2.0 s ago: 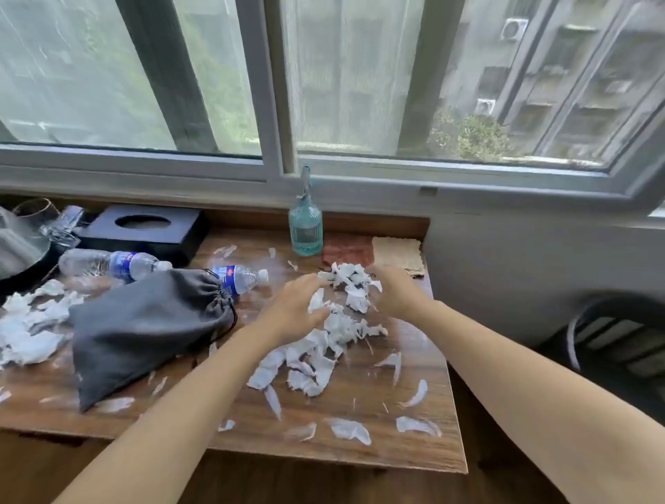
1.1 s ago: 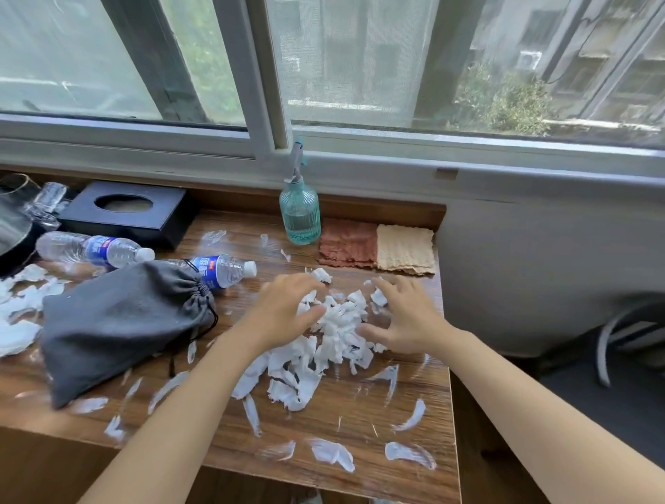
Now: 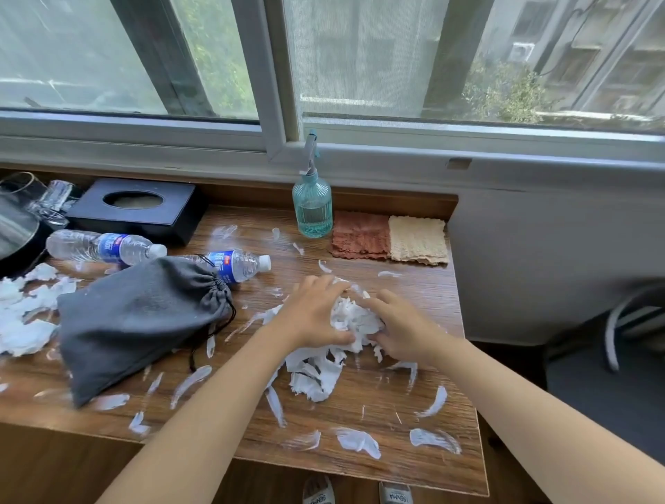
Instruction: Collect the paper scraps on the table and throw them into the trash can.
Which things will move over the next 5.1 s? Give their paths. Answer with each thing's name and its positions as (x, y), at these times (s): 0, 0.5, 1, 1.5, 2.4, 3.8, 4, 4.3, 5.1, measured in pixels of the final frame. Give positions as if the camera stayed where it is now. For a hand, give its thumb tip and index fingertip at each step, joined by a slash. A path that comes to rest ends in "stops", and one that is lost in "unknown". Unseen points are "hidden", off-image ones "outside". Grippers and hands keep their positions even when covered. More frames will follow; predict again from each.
large bunch of white paper scraps: (338, 338) (323, 335) (295, 349) (298, 352) (319, 315) (354, 372) (347, 364) (344, 362) (439, 340)
left hand: (354, 335)/(350, 282) (335, 313)/(332, 298) (282, 382)/(277, 320) (259, 363)/(286, 321) (300, 322)/(298, 308) (313, 395)/(340, 379) (315, 381)/(332, 352) (310, 376)/(324, 349) (403, 350)/(411, 338)
right hand: (374, 334)/(357, 300) (360, 313)/(339, 300) (313, 348)/(313, 340) (307, 375)/(287, 315) (329, 326)/(329, 317) (376, 367)/(337, 333) (350, 393)/(344, 336) (345, 371)/(356, 352) (454, 331)/(464, 328)

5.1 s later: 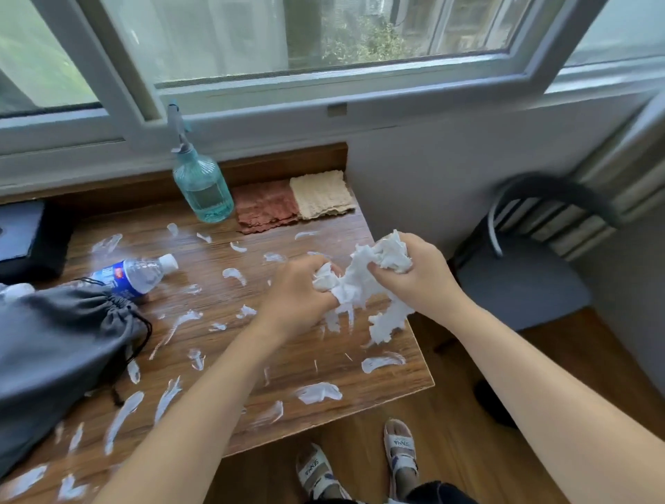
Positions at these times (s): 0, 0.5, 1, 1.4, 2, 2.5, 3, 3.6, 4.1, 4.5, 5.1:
large bunch of white paper scraps: (362, 275) (555, 283) outside (623, 359) (531, 399) (519, 397) (519, 397) (519, 397) hidden hidden hidden
small white paper scrap: hidden (371, 318) (371, 318) (371, 318) (371, 318) (371, 318) (371, 318) (371, 318) (371, 318) (374, 317) (366, 302)
left hand: (332, 295)/(336, 282) (551, 294)/(555, 283) outside (640, 359)/(632, 350) (533, 402)/(537, 392) (532, 396)/(532, 385) (586, 365)/(577, 351) (588, 292)/(567, 271) (501, 345)/(468, 325) (336, 367)/(326, 348) (282, 294)/(286, 282)
right hand: (369, 262)/(377, 256) (587, 273)/(597, 268) outside (639, 362)/(649, 360) (538, 401)/(542, 394) (552, 408)/(550, 398) (605, 379)/(598, 370) (606, 294)/(594, 281) (517, 320)/(497, 304) (400, 328)/(371, 312) (379, 305)/(371, 305)

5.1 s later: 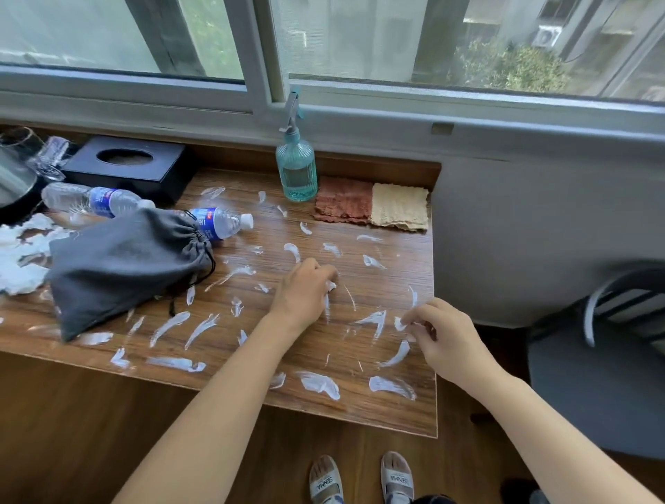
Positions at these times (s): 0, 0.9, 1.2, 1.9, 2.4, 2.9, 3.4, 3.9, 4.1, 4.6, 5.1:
smaller bunch of white paper scraps: (23, 258) (23, 258) (23, 258) (23, 258) (23, 258) (40, 272) (48, 274) (12, 273) (14, 272) outside outside
small white paper scrap: (401, 324) (287, 329) (247, 325) (177, 276) (133, 259) (88, 240) (57, 244) hidden hidden hidden hidden
left hand: (325, 282)/(333, 274) (277, 333)/(281, 332) (233, 332)/(235, 327) (14, 316)/(19, 310) (24, 287)/(28, 279) (31, 246)/(47, 227) (32, 250)/(49, 255) outside/(39, 224) outside/(31, 236) outside outside
right hand: (411, 330)/(402, 326) (288, 336)/(276, 322) (239, 339)/(230, 326) (156, 278)/(149, 275) (110, 256)/(103, 246) (61, 234)/(48, 230) (25, 236)/(13, 229) outside outside/(0, 266) outside outside

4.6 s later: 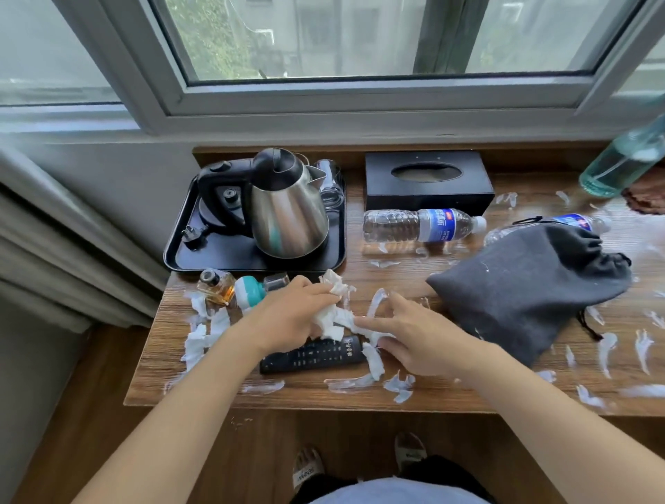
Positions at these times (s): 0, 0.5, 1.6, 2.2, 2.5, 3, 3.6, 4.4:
smaller bunch of white paper scraps: (335, 315) (336, 316) (203, 355) (210, 353) (207, 356) (211, 300) (215, 304) (477, 318)
left hand: (313, 321)/(340, 293) (319, 317)/(335, 302) (173, 379)/(190, 350) (197, 364)/(210, 328) (193, 364)/(197, 342) (209, 315)/(204, 284) (201, 317)/(205, 289) (454, 322)/(476, 299)
right hand: (375, 338)/(351, 312) (365, 350)/(361, 331) (216, 369)/(214, 353) (210, 363)/(200, 321) (207, 364)/(198, 334) (214, 317)/(216, 286) (190, 323)/(216, 287) (468, 322)/(483, 304)

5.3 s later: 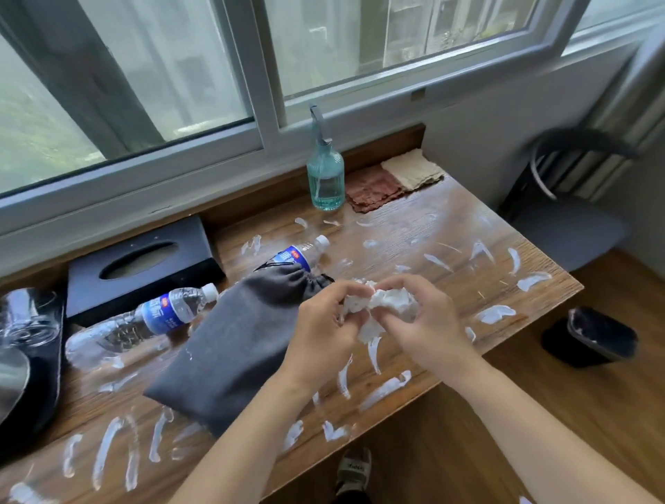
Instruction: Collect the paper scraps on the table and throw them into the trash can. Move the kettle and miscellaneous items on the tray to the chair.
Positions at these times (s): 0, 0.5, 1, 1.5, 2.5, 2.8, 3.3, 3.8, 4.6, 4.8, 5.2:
smaller bunch of white paper scraps: (376, 304) (513, 249) outside outside (609, 330) (621, 317) hidden hidden hidden hidden hidden
left hand: (364, 312)/(370, 291) (497, 256)/(513, 238) outside outside (593, 332)/(599, 329) (606, 318)/(606, 316) (653, 249)/(638, 242) outside/(639, 215) (536, 441)/(491, 428) (487, 479)/(445, 465) (308, 499)/(280, 492)
right hand: (374, 311)/(375, 292) (509, 254)/(515, 236) outside outside (617, 334)/(612, 328) (634, 324)/(627, 320) outside outside/(663, 215) (589, 379)/(559, 369) (538, 401)/(503, 391) (364, 431)/(344, 424)

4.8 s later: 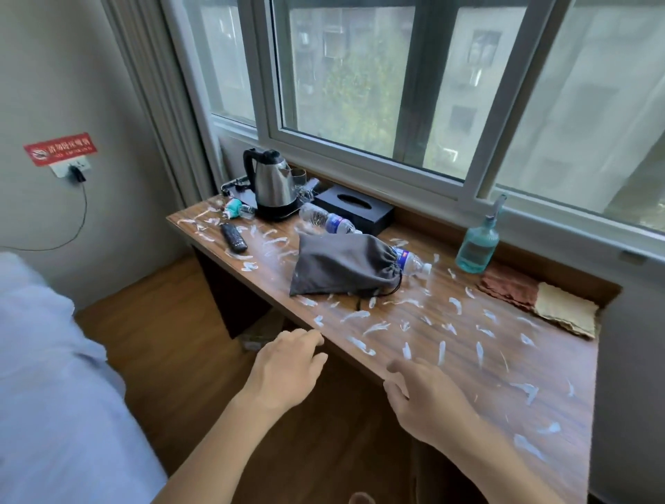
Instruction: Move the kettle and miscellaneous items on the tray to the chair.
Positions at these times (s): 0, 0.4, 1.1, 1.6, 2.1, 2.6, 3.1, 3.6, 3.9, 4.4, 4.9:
steel kettle with black handle: (273, 184) (273, 184) (273, 184) (273, 184) (273, 184) (272, 185) (265, 174) (263, 152) (270, 158) stops
left hand: (326, 347)/(324, 333) (288, 284)/(286, 278) (226, 235)/(228, 233) (216, 207)/(221, 208) (223, 194)/(228, 196) (239, 167)/(242, 160) (242, 151)/(248, 143) (240, 131)/(242, 124) (246, 135)/(251, 131) (250, 136)/(256, 133) (245, 138)/(250, 135)
right hand: (385, 378)/(381, 363) (323, 296)/(323, 293) (250, 229)/(250, 233) (237, 217)/(240, 220) (236, 208)/(241, 209) (256, 187)/(280, 181) (250, 171)/(269, 160) (250, 147)/(271, 145) (260, 152)/(279, 148) stops

